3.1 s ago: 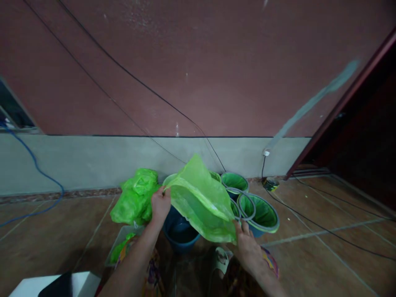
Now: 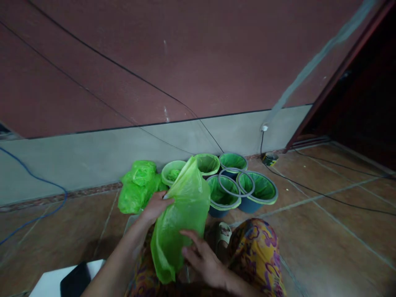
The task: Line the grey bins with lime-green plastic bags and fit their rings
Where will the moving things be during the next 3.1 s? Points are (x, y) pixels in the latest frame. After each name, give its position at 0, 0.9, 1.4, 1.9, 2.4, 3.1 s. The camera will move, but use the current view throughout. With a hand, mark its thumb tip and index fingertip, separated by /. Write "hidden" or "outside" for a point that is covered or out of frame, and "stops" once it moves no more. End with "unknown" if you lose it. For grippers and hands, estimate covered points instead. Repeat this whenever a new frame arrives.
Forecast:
lime-green plastic bag: (181, 219) (139, 255) (159, 221) (205, 185) (216, 161) (204, 170)
left hand: (175, 202)/(175, 201) (93, 271)/(95, 263) (109, 225)/(104, 214) (159, 182)/(156, 173) (169, 171)/(166, 157) (161, 163)/(156, 156)

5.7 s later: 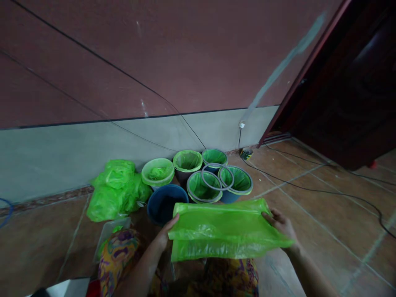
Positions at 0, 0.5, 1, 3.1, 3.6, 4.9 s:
lime-green plastic bag: (224, 230) (227, 241) (208, 212) (171, 203) stops
left hand: (182, 217)/(189, 220) (191, 256)/(193, 246) (146, 205)/(151, 206) unknown

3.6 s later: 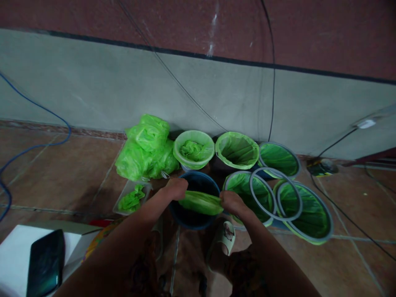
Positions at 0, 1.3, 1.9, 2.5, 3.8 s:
left hand: (183, 195)/(185, 193) (209, 193)/(202, 172) (181, 175)/(183, 175) (198, 190)/(197, 191) (171, 178)/(172, 178)

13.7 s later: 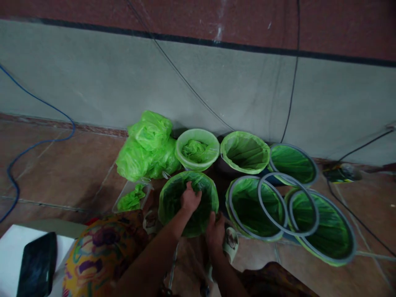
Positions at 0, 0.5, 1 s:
left hand: (199, 192)/(190, 184) (197, 191)/(197, 194) (194, 178)/(194, 177)
right hand: (215, 213)/(217, 209) (212, 186)/(211, 181) unknown

